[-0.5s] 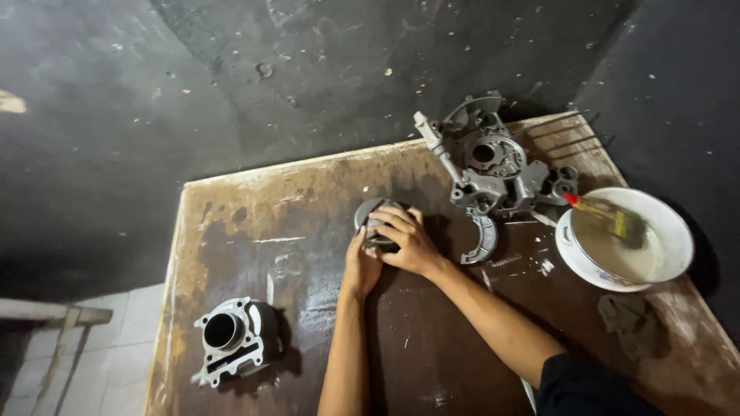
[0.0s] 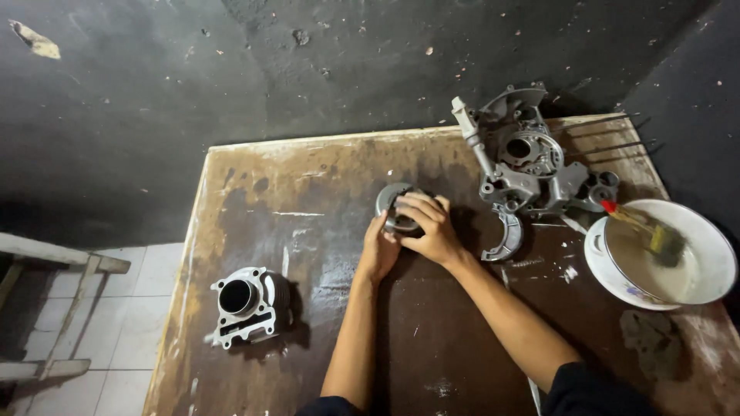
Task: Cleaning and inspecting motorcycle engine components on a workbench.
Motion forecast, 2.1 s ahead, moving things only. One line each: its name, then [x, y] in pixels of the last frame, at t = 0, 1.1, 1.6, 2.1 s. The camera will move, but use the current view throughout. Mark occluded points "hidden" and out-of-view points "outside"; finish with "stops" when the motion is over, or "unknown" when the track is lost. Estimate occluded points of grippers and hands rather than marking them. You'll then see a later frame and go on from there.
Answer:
black hex key: [395, 200] [395, 195] [378, 213] hidden

